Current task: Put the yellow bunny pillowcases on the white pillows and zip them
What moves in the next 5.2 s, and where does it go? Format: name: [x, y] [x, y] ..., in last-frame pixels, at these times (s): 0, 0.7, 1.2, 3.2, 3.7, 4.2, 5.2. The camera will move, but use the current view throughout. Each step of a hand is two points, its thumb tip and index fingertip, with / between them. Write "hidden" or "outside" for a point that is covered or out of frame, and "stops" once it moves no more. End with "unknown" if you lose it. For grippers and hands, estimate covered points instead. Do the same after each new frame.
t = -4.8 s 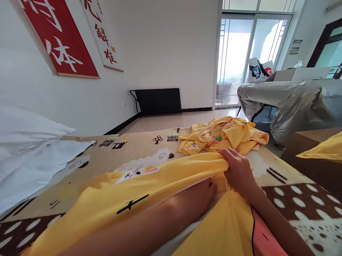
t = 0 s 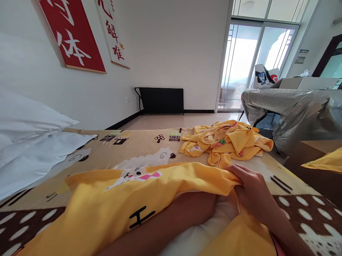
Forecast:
right hand: [240, 185]/[226, 181] [239, 184]/[225, 177] [238, 183]/[224, 176] [230, 183]/[222, 181] stops

